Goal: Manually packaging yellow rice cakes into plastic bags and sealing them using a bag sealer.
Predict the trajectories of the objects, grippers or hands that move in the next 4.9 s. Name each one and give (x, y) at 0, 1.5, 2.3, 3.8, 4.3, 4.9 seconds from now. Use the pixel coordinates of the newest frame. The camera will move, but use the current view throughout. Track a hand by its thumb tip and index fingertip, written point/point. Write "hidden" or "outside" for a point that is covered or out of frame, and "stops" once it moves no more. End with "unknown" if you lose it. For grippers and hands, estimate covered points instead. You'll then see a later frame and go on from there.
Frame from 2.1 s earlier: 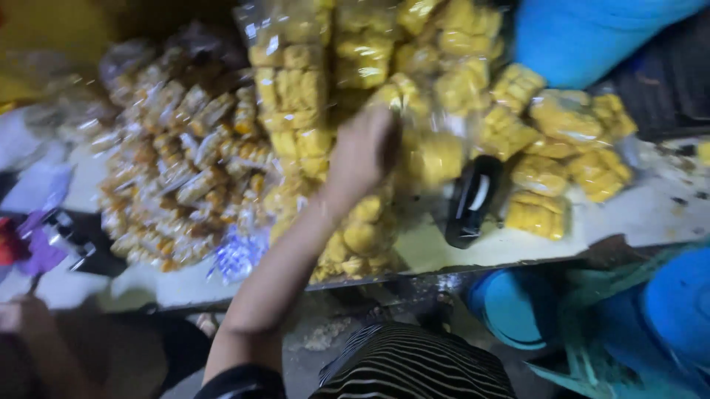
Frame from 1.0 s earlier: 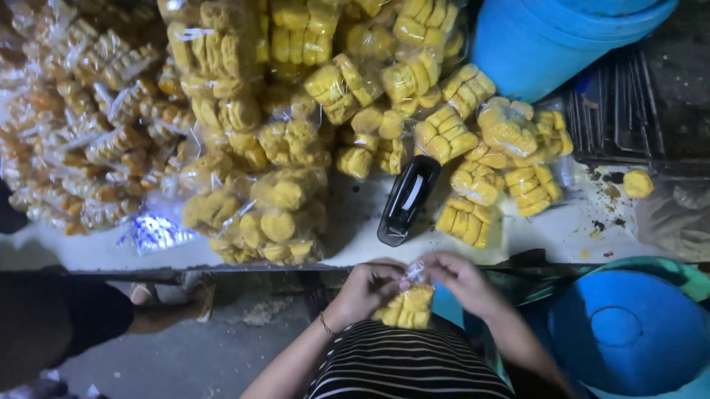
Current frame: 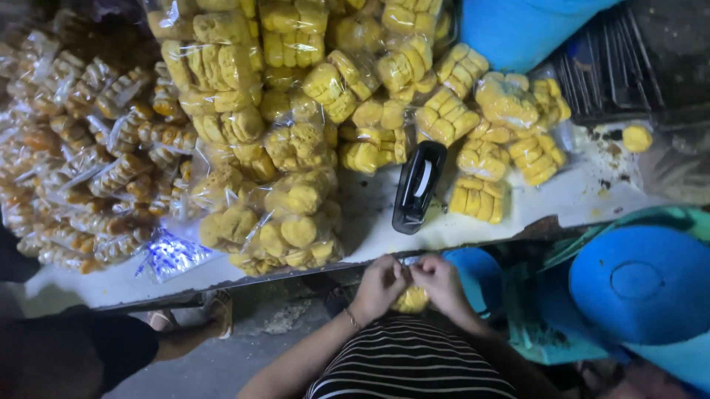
clear bag of yellow rice cakes: (410, 298) (458, 68) stops
clear bag of yellow rice cakes: (338, 84) (349, 68) (420, 289) (405, 278) (450, 263) (486, 146)
left hand: (403, 278)/(398, 277) (362, 50)/(355, 40) (428, 270)/(418, 260) (395, 257)/(389, 257) (434, 247)/(433, 248) (369, 96)/(372, 88)
right hand: (410, 259)/(415, 267) (443, 133)/(463, 88) (413, 258)/(416, 257) (399, 210)/(406, 209) (444, 234)/(451, 220) (481, 154)/(503, 142)

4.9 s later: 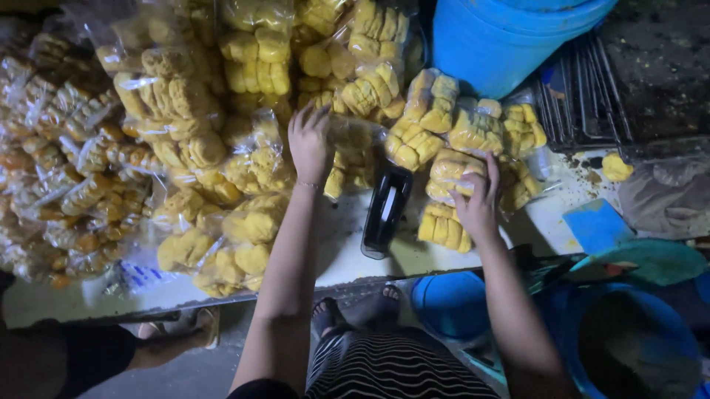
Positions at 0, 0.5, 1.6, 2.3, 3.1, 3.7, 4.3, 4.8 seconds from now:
clear bag of yellow rice cakes: (456, 177) (442, 201) (442, 201) (442, 201) (442, 201) (442, 201) (438, 194) (375, 336)
clear bag of yellow rice cakes: (344, 139) (358, 293) (372, 331) (386, 310) (377, 312) (509, 224) (511, 230) (511, 230)
left hand: (332, 126)/(335, 119) (322, 241)/(327, 264) (366, 328)/(374, 322) (367, 293)/(362, 296) (356, 297)/(352, 291) (418, 260)/(417, 252) (442, 210)/(436, 215) (374, 320)/(379, 288)
right hand: (448, 187)/(469, 176) (349, 289)/(349, 269) (378, 313)/(381, 306) (384, 276)/(398, 277) (371, 290)/(379, 277) (502, 240)/(524, 239) (454, 208)/(449, 208) (386, 311)/(391, 305)

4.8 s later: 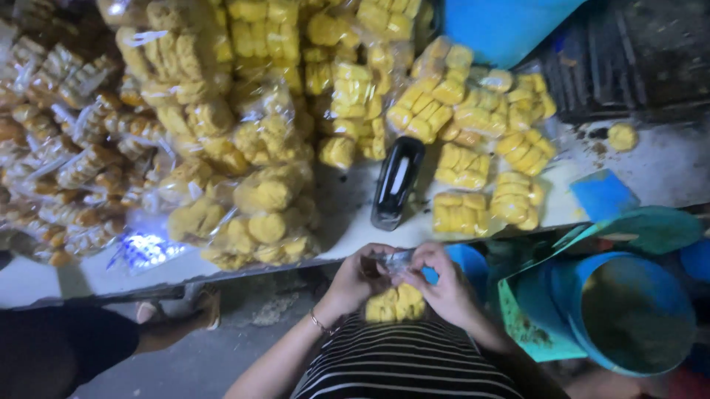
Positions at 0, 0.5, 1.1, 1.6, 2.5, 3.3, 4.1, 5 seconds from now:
clear bag of yellow rice cakes: (395, 300) (350, 320) (354, 300) (391, 274) (487, 180) (486, 169) stops
clear bag of yellow rice cakes: (355, 91) (355, 91) (355, 91) (355, 91) (355, 91) (379, 127) (336, 312) (385, 292)
left hand: (394, 285)/(397, 254) (343, 299)/(342, 298) (356, 273)/(356, 264) (381, 245)/(377, 227) (412, 161)/(402, 139) (364, 83)/(365, 77) (345, 281)/(341, 284) (384, 283)/(383, 268)
right hand: (405, 276)/(411, 269) (353, 294)/(357, 299) (379, 227)/(400, 223) (399, 240)/(402, 241) (468, 203)/(492, 186) (408, 154)/(438, 123) (354, 272)/(353, 269) (393, 277)/(389, 272)

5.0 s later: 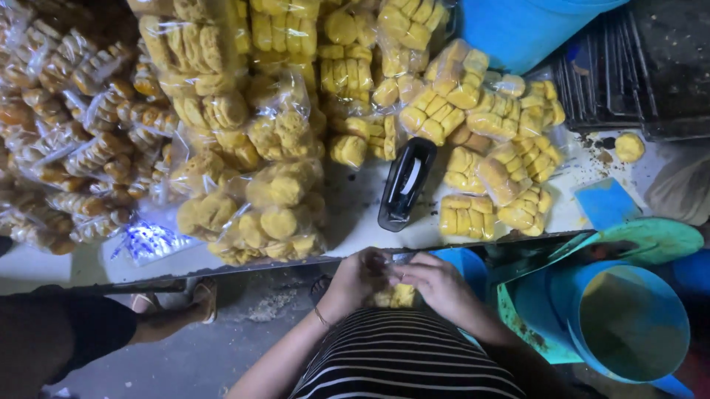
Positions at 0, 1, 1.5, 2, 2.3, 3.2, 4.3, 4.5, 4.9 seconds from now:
clear bag of yellow rice cakes: (395, 295) (387, 273) (409, 259) (494, 175) (558, 118) (517, 88) stops
clear bag of yellow rice cakes: (412, 21) (412, 21) (412, 21) (381, 85) (403, 82) (382, 293) (367, 304) (381, 285) (395, 276)
left hand: (393, 285)/(392, 271) (377, 253)/(370, 253) (404, 230)/(397, 228) (396, 72)/(393, 64) (404, 53)/(391, 54) (388, 265)/(384, 269) (366, 280)/(358, 283) (375, 262)/(364, 264) (382, 253)/(373, 257)
right hand: (402, 280)/(399, 274) (400, 237)/(404, 236) (414, 252)/(422, 234) (494, 180)/(527, 159) (545, 124)/(591, 111) (382, 269)/(385, 265) (373, 281)/(371, 279) (388, 226)/(402, 221) (397, 237)/(401, 236)

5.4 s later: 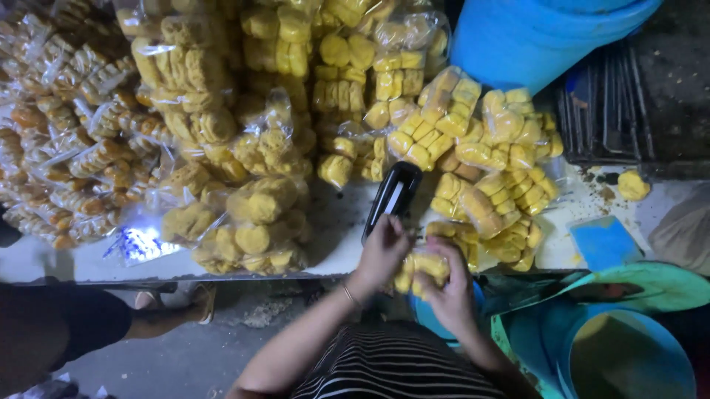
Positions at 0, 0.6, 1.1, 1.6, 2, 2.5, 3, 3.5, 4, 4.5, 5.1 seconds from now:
clear bag of yellow rice cakes: (420, 273) (383, 161) (334, 158) stops
clear bag of yellow rice cakes: (335, 170) (328, 195) (325, 313) (319, 320) (329, 322) (377, 314) (393, 314) (386, 315) (357, 299) (352, 302) (368, 140)
left hand: (411, 231)/(409, 237) (288, 180)/(295, 183) (318, 276)/(321, 283) (312, 317)/(305, 310) (330, 291)/(336, 305) (371, 305)/(379, 301) (392, 302)/(390, 287) (375, 296)/(367, 297) (341, 277)/(335, 277) (328, 302)/(319, 305) (214, 255)/(202, 253)
right hand: (422, 263)/(432, 244) (400, 181)/(420, 154) (319, 295)/(316, 287) (322, 332)/(328, 286) (333, 316)/(324, 314) (402, 287)/(394, 275) (401, 301)/(396, 291) (386, 282)/(387, 291) (367, 248)/(374, 247) (356, 289)/(359, 265) (330, 175)/(341, 154)

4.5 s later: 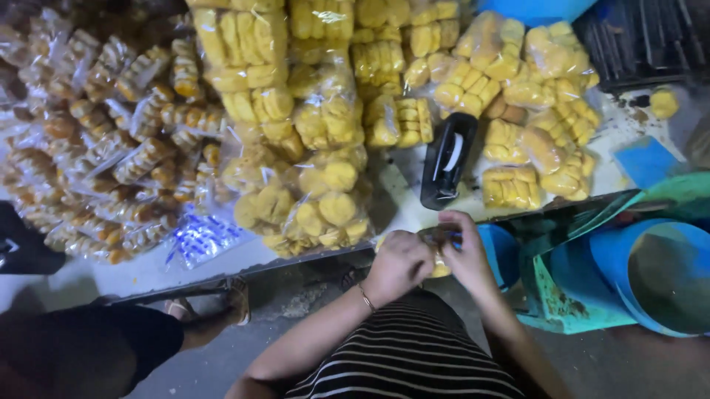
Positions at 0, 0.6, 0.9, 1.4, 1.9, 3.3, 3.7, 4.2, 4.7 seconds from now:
clear bag of yellow rice cakes: (430, 259) (421, 98) stops
clear bag of yellow rice cakes: (324, 212) (324, 212) (354, 210) (440, 252) (480, 273) (433, 263) (451, 245) (458, 197) (438, 62)
clear bag of yellow rice cakes: (333, 174) (333, 174) (333, 174) (333, 174) (333, 174) (333, 174) (333, 174) (333, 174) (384, 175)
left hand: (430, 255)/(423, 260) (313, 229)/(297, 231) (337, 206)/(336, 206) (415, 211)/(414, 209) (482, 253)/(476, 250) (428, 235)/(420, 235) (440, 219)/(437, 215) (422, 216)/(409, 198) (402, 162)/(383, 155)
right hand: (444, 242)/(441, 219) (409, 132)/(423, 106) (375, 224)/(392, 158) (439, 216)/(441, 223) (467, 238)/(469, 241) (442, 182)/(446, 187) (458, 223)/(461, 221) (466, 212)/(467, 178) (385, 164)/(380, 154)

